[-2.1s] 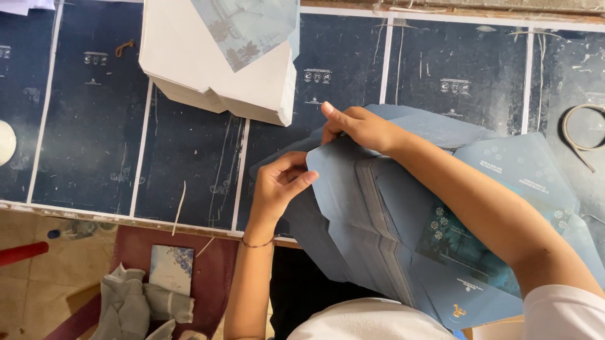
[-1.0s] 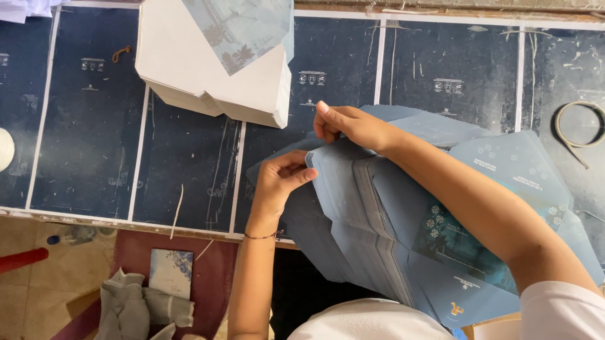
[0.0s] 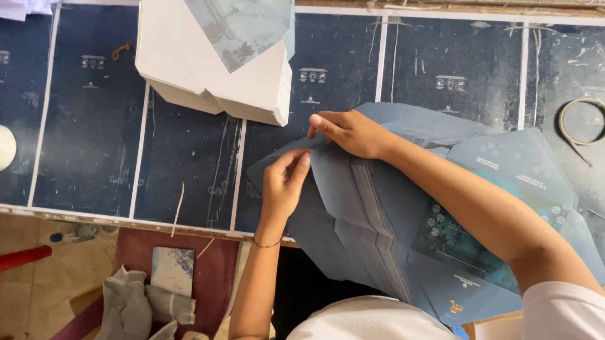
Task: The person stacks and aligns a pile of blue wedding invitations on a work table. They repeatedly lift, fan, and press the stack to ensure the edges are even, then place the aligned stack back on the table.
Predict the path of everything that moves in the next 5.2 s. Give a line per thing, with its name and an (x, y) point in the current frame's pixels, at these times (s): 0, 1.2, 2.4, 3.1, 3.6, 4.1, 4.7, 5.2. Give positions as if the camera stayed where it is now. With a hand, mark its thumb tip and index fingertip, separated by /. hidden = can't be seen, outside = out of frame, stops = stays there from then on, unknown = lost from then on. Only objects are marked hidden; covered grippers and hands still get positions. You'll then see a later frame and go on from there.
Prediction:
stack of blue wedding invitations: (437, 222) (442, 221) (445, 221) (447, 221) (451, 223) (452, 221) (450, 226) (460, 238)
left hand: (312, 158)/(314, 152) (331, 169)/(326, 153) (336, 172)/(332, 156) (326, 158)/(320, 134) (345, 172)/(338, 152) (340, 166)/(335, 152) (321, 161)/(342, 171) (353, 210)/(347, 208)
right hand: (311, 118)/(318, 141) (317, 105)/(319, 140) (325, 100)/(324, 141) (321, 103)/(324, 127) (330, 98)/(332, 134) (333, 93)/(336, 130) (328, 145)/(342, 157) (311, 193)/(329, 177)

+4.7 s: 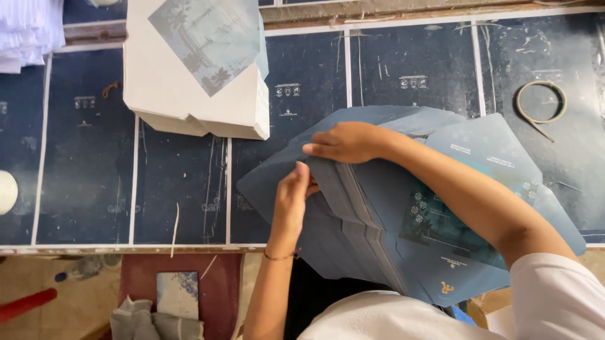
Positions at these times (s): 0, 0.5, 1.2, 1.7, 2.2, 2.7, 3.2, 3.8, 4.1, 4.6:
stack of blue wedding invitations: (427, 208) (436, 217) (463, 206) (471, 208) (464, 203) (454, 208) (452, 206) (455, 201) stops
left hand: (301, 164)/(324, 171) (336, 205)/(331, 205) (359, 191)/(345, 185) (363, 183)/(349, 172) (356, 185)/(340, 179) (333, 191)/(322, 179) (328, 187)/(326, 182) (337, 184)/(336, 176) (339, 189)/(334, 178) (330, 181)/(331, 168)
right hand: (305, 148)/(321, 158) (294, 194)/(311, 178) (330, 157)/(324, 151) (345, 153)/(340, 159) (346, 159)/(346, 162) (349, 147)/(342, 167) (353, 143)/(350, 170) (348, 137)/(347, 167) (348, 134)/(353, 166) (343, 146)/(340, 169)

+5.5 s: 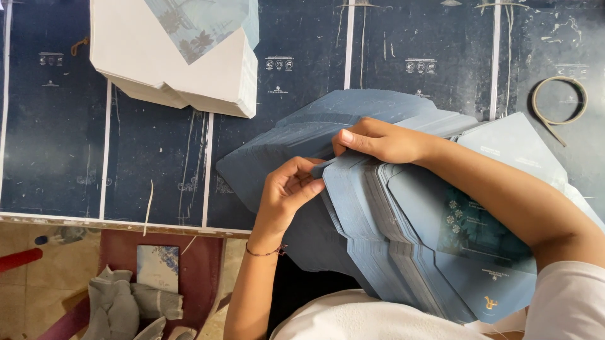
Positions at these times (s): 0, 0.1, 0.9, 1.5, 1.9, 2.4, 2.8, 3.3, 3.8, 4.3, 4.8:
stack of blue wedding invitations: (452, 214) (451, 214) (456, 213) (458, 211) (457, 212) (459, 212) (462, 210) (460, 209) (464, 208) (465, 208) (472, 212)
left hand: (325, 183)/(322, 173) (322, 179)/(316, 165) (341, 187)/(338, 173) (346, 189)/(341, 173) (339, 183)/(338, 174) (341, 178)/(345, 176) (348, 186)/(346, 180) (341, 179)/(345, 160) (350, 183)/(352, 175) (346, 174)/(351, 169) (359, 180)/(357, 168)
right hand: (338, 135)/(341, 168) (333, 137)/(329, 165) (351, 113)/(340, 148) (344, 133)/(324, 143) (346, 130)/(328, 144) (347, 122)/(327, 134) (350, 117)/(336, 139) (343, 120)/(328, 130) (353, 112)/(333, 139) (346, 115)/(336, 138) (354, 111)/(345, 145)

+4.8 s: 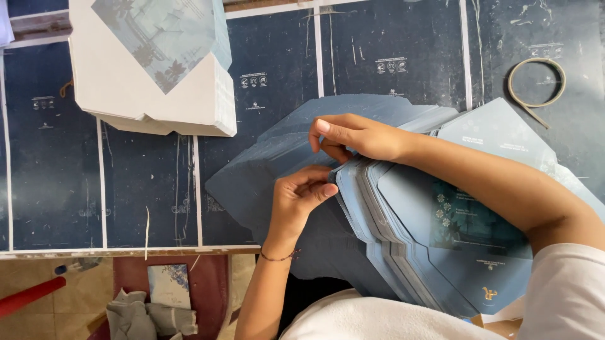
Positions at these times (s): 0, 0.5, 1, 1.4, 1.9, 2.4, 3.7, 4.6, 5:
stack of blue wedding invitations: (446, 208) (450, 210) (453, 215) (455, 210) (454, 210) (458, 208) (464, 215) (430, 226) (414, 222)
left hand: (336, 187)/(334, 175) (331, 183)/(327, 171) (341, 186)/(340, 174) (347, 185)/(345, 172) (336, 177)/(334, 167) (353, 178)/(342, 166) (357, 177)/(346, 156) (364, 214)/(361, 210) (360, 209)/(344, 209)
right hand: (318, 122)/(317, 154) (315, 127)/(317, 155) (316, 132)/(322, 164) (330, 119)/(326, 160) (320, 122)/(309, 143) (329, 121)/(317, 141) (337, 119)/(319, 147) (314, 170)/(330, 157) (297, 152)/(287, 164)

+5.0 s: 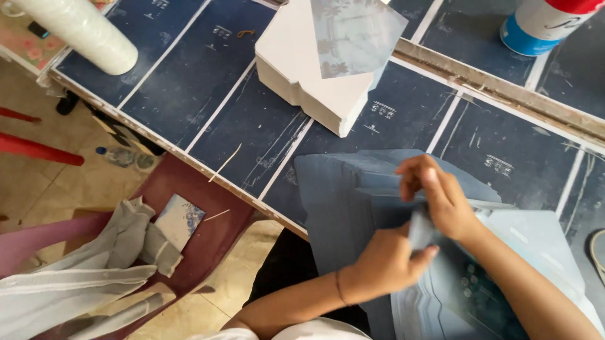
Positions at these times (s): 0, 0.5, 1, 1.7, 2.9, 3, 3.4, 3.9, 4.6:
stack of blue wedding invitations: (487, 283) (506, 293) (519, 303) (536, 318) (510, 310) (512, 306) (520, 301) (525, 296) (535, 302)
left hand: (433, 250)/(412, 243) (427, 237)/(416, 238) (431, 240)/(424, 233) (445, 240)/(433, 218) (419, 234)/(405, 228) (416, 232)/(408, 220) (422, 226)/(416, 209) (408, 219)/(412, 199) (435, 230)/(431, 216)
right hand: (428, 171)/(398, 178) (434, 193)/(402, 182) (452, 209)/(413, 188) (474, 214)/(420, 193) (438, 192)/(418, 206) (442, 191)/(419, 206) (445, 194)/(425, 210) (447, 192)/(423, 204) (462, 191)/(440, 217)

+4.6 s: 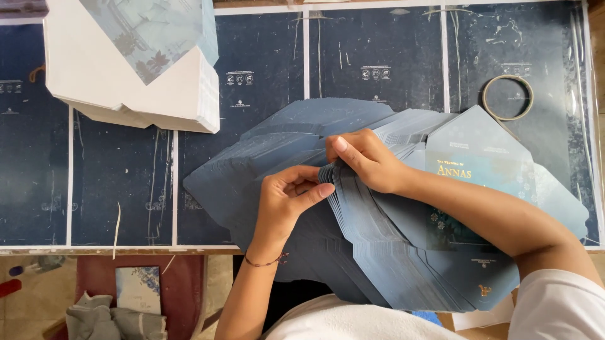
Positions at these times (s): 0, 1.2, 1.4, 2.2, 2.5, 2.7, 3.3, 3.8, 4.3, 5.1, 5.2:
stack of blue wedding invitations: (442, 210) (447, 208) (445, 207) (456, 204) (456, 204) (457, 206) (470, 207) (467, 207) (472, 206) (479, 205) (477, 206)
left hand: (333, 189)/(326, 174) (337, 185)/(333, 176) (330, 186)/(325, 171) (353, 188)/(350, 179) (352, 187)/(350, 180) (346, 187)/(340, 173) (371, 189)/(360, 168) (359, 191)/(348, 172) (365, 181)/(371, 178) (385, 197)/(381, 182) (386, 197)/(382, 183)
right hand: (335, 138)/(334, 170) (340, 132)/(327, 162) (336, 134)/(322, 159) (361, 128)/(338, 145) (366, 124)/(338, 145) (358, 133)/(335, 140) (366, 121)/(344, 141) (361, 130)/(342, 146) (355, 124)/(353, 154) (372, 122)/(371, 163) (373, 122)/(371, 164)

